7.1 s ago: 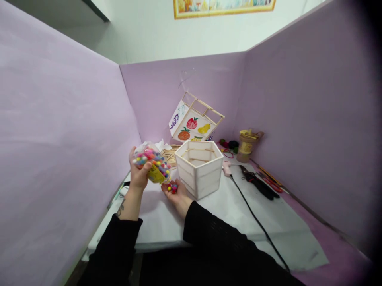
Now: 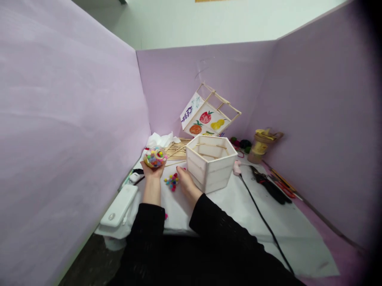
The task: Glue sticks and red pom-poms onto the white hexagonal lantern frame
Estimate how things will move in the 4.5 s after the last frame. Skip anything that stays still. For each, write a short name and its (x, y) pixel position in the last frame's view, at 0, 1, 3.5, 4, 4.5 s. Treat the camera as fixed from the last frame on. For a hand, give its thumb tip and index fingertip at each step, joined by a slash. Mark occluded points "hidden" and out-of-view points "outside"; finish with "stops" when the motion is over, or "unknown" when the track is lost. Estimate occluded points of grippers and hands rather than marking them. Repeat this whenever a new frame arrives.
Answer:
single pinkish-red pom-pom: (166, 216) hidden hidden (183, 186) (184, 186)
left hand: (140, 160)/(152, 152) (138, 161)/(148, 153) (135, 156)/(142, 147) (135, 156)/(140, 153) (152, 152)/(142, 146)
right hand: (176, 166)/(174, 165) (148, 243)/(137, 241) (195, 184)/(198, 177) (184, 184)/(187, 180) (184, 184)/(187, 181)

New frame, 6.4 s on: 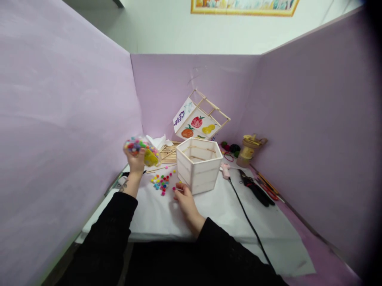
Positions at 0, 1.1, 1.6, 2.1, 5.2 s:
clear pom-pom container with yellow label: (143, 151) hidden hidden hidden (150, 154)
right hand: (174, 187)/(174, 185) (173, 188)/(173, 186) (172, 188)/(172, 186) (171, 189)/(172, 187) (166, 194)/(168, 190)

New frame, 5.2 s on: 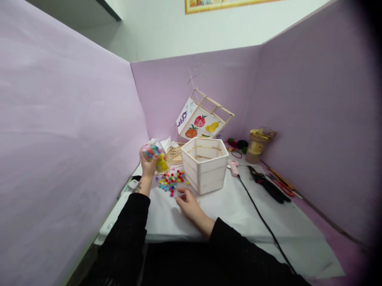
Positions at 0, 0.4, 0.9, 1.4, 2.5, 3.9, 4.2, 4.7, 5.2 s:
left hand: (154, 154)/(144, 147) (156, 153)/(146, 147) (149, 154)/(143, 147) (155, 154)/(144, 147) (155, 151)/(145, 146) (152, 147)/(141, 144) (150, 148)/(139, 146) (154, 150)/(143, 147) (133, 154)/(147, 148)

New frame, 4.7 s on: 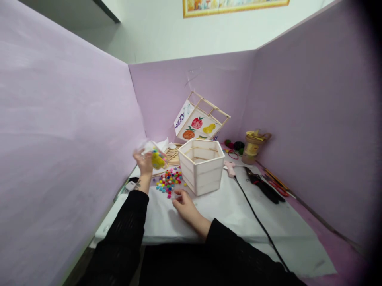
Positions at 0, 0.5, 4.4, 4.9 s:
clear pom-pom container with yellow label: (153, 156) (149, 156) (220, 137) (220, 137)
left hand: (151, 151)/(140, 148) (130, 154)/(144, 148) (154, 169)/(155, 177) unknown
right hand: (172, 195)/(174, 191) (172, 195)/(174, 191) (251, 89)/(240, 94) (232, 163)/(227, 166)

